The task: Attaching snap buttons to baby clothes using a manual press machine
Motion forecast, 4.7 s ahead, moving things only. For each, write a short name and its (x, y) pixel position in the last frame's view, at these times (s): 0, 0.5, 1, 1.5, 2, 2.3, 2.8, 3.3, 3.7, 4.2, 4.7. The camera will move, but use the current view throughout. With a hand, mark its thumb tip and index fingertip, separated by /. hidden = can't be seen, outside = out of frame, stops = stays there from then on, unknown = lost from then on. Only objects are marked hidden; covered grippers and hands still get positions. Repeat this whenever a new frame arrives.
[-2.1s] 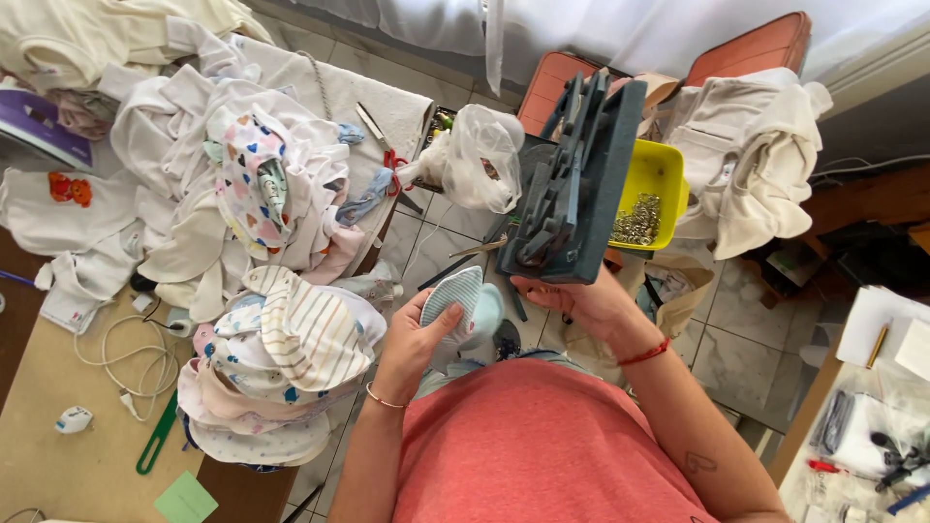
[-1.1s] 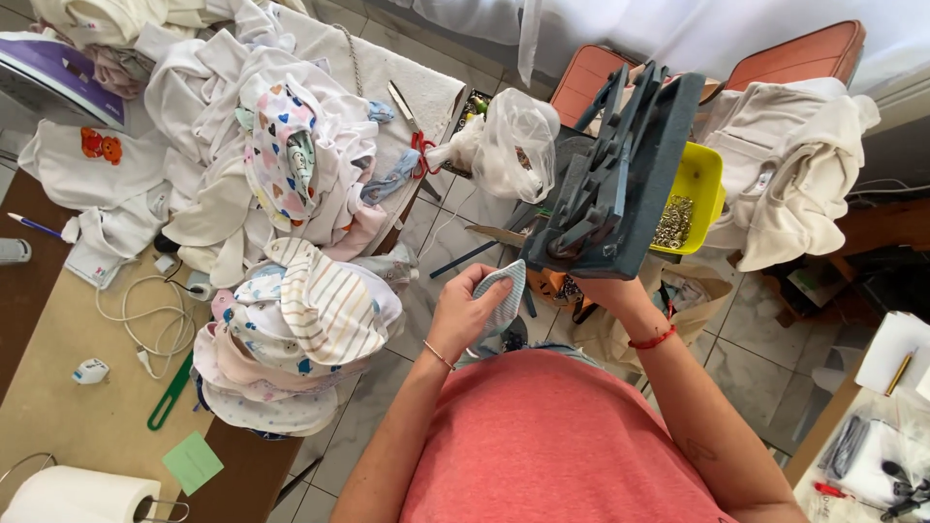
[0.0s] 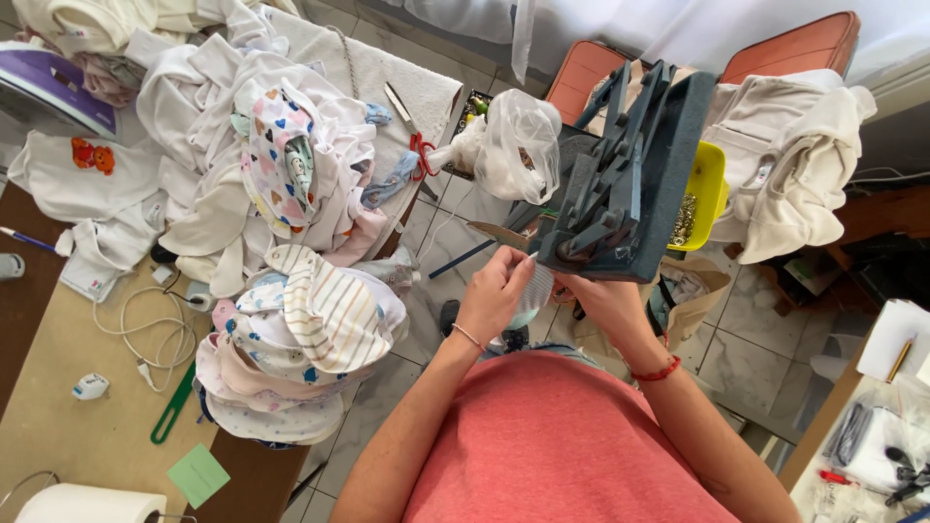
light blue striped bib: (532, 291) (530, 280) (508, 261) (517, 253) (515, 326) (515, 306) (517, 313) (519, 318) (516, 319) (518, 316) (533, 319)
left hand: (529, 263)/(530, 266) (528, 250)/(527, 254) (523, 254)/(521, 256) (526, 255)/(526, 257) (518, 305)/(514, 311) (520, 292)/(530, 305) (504, 290)/(516, 297) (511, 294)/(524, 305) (507, 295)/(519, 306) (512, 295)/(524, 305) (522, 294)/(531, 305)
right hand: (552, 270)/(553, 250) (572, 276)/(572, 258) (558, 275)/(565, 266) (547, 262)/(548, 269) (652, 173)/(656, 177) (651, 150)/(652, 149) (632, 161)/(632, 157) (626, 159)/(623, 152) (615, 191)/(609, 182) (567, 253)/(555, 239) (658, 211)/(658, 202)

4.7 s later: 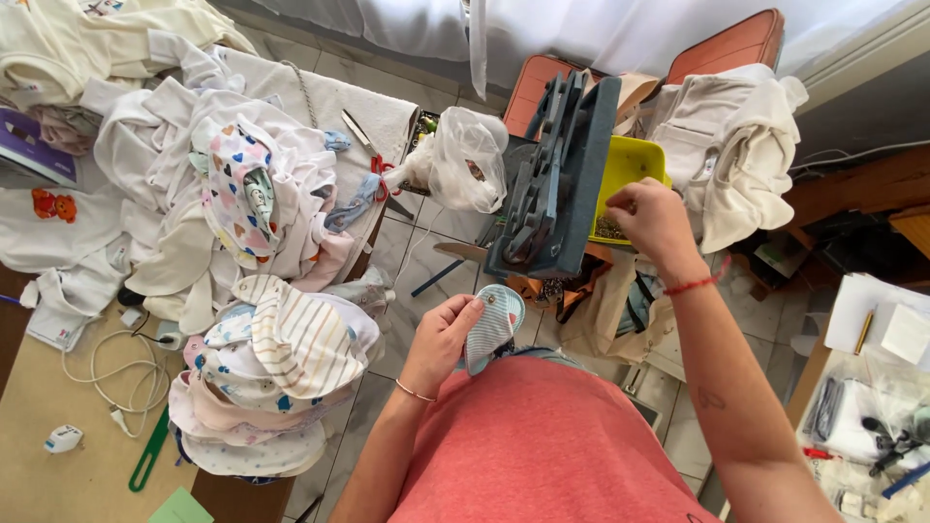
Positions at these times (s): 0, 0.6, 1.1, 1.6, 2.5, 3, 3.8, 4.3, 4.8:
light blue striped bib: (493, 325) (476, 328) (476, 330) (473, 330) (446, 346) (449, 336) (452, 340) (446, 327) (478, 318)
left hand: (479, 302)/(490, 312) (468, 305)/(482, 315) (463, 306)/(476, 315) (461, 306)/(475, 316) (390, 345)/(402, 348) (413, 323)/(421, 316) (449, 320)/(451, 316) (443, 324)/(442, 309) (481, 306)/(479, 305)
right hand: (608, 210)/(606, 202) (559, 228)/(560, 224) (523, 246)/(520, 258) (510, 251)/(509, 256) (474, 352)/(474, 337) (463, 336)/(462, 321) (471, 326)/(487, 318) (472, 319)/(469, 317) (500, 299)/(501, 297)

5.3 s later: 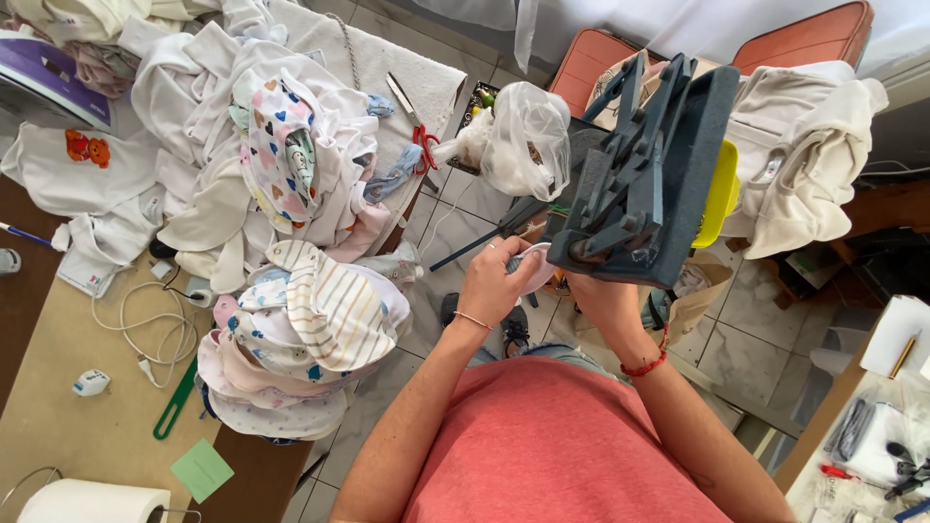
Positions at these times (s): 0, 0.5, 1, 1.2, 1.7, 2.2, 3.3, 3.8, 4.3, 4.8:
light blue striped bib: (530, 269) (544, 262) (538, 269) (540, 273) (506, 305) (500, 293) (481, 334) (468, 352) (298, 335) (318, 338)
left hand: (538, 256)/(535, 257) (537, 253)/(531, 252) (535, 254)/(529, 253) (534, 257)/(527, 253) (488, 290)/(474, 268) (477, 300)/(478, 303) (493, 360)/(468, 353) (461, 355)/(453, 352) (258, 304)/(208, 296) (286, 196)/(287, 202)
right hand: (583, 258)/(575, 244) (581, 258)/(581, 245) (579, 255)/(579, 245) (576, 252)/(576, 244) (548, 298)/(557, 278) (516, 325)/(501, 310) (496, 346)/(494, 338) (461, 340)/(460, 343) (465, 340)/(447, 303) (534, 352)/(518, 325)

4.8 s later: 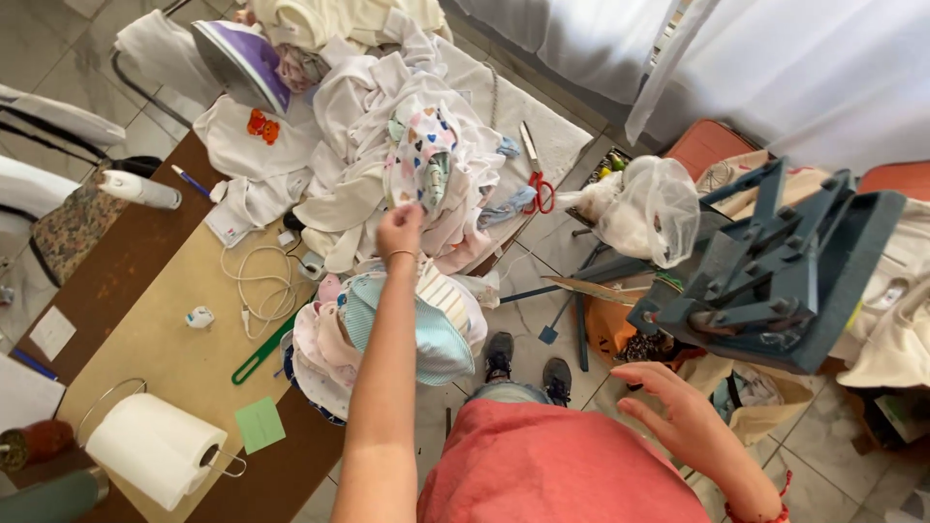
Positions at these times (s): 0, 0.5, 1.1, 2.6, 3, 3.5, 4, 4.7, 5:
heart-patterned white bib: (423, 157) (387, 156) (689, 417) (625, 363) (639, 349) (695, 382) (680, 374) (674, 371) (660, 364)
left hand: (416, 204)/(413, 209) (373, 144)/(354, 162) (683, 449)/(694, 392) (585, 386)/(625, 342) (620, 362)/(626, 357) (694, 391)/(683, 395) (660, 372)/(646, 379) (653, 370)/(640, 378) (645, 366)/(637, 371)
right hand: (622, 403)/(608, 374) (621, 406)/(602, 380) (732, 413)/(715, 400) (654, 331)/(664, 339) (695, 327)/(691, 323) (770, 315)/(772, 308) (777, 318)/(782, 316) (773, 304)/(777, 295) (779, 307)/(785, 300)

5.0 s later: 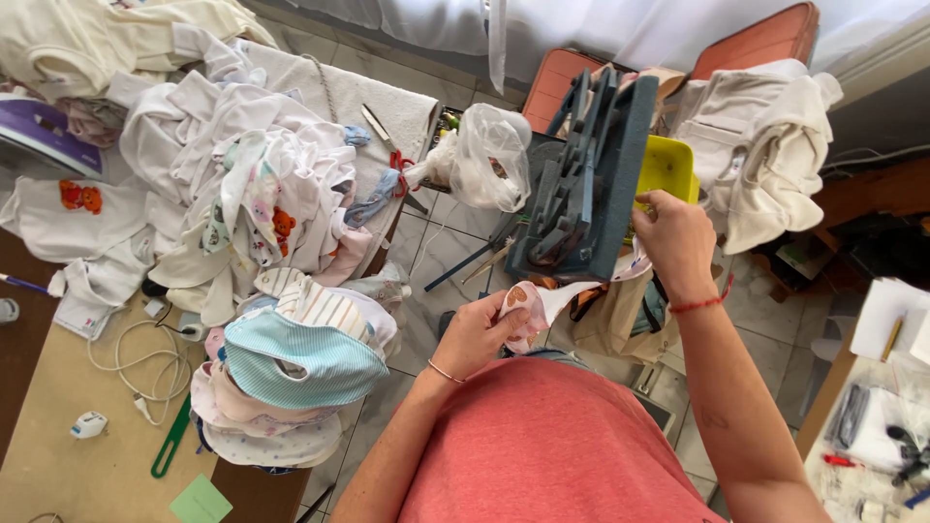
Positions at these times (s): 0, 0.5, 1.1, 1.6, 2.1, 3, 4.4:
heart-patterned white bib: (549, 302) (548, 310) (513, 315) (515, 314) (519, 304) (477, 259) (498, 317)
left hand: (525, 312)/(522, 319) (523, 316)/(522, 318) (509, 300)/(508, 310) (508, 297)/(508, 304) (512, 270)/(517, 277) (508, 252)/(506, 260) (496, 309)/(500, 323)
right hand: (635, 212)/(639, 203) (630, 214)/(636, 210) (553, 265)/(554, 263) (524, 269)/(529, 260) (547, 277)/(548, 257) (565, 272)/(556, 263) (621, 154)/(623, 154)

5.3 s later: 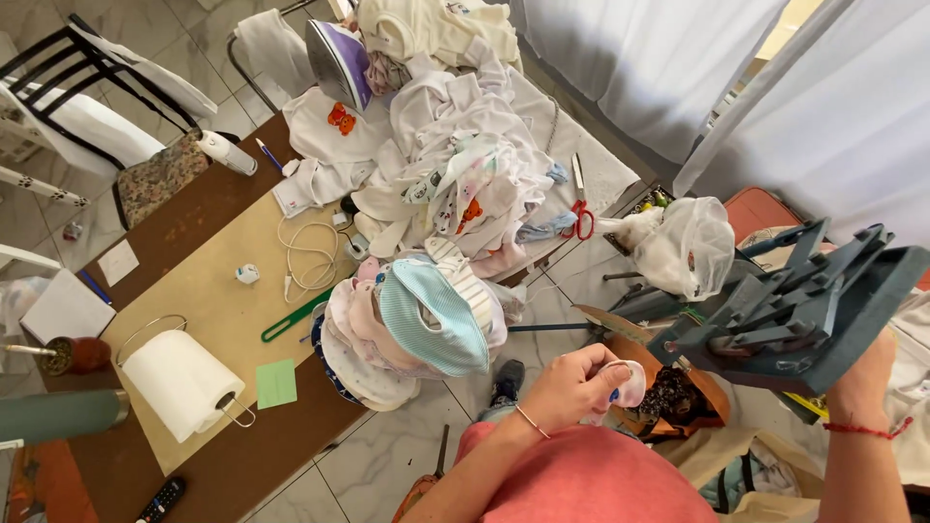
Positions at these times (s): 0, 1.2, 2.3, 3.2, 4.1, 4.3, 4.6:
heart-patterned white bib: (622, 385) (632, 383) (651, 395) (644, 396) (642, 389) stops
left hand: (628, 371)/(617, 382) (637, 369)/(634, 379) (658, 380)/(644, 395) (653, 380)/(648, 394) (654, 376)/(649, 388) stops
right hand: (778, 334)/(777, 318) (691, 370)/(693, 357) (792, 372)/(786, 369) (795, 375)/(793, 368) (832, 367)/(825, 359) (829, 369)/(826, 360) (765, 363)/(763, 362)

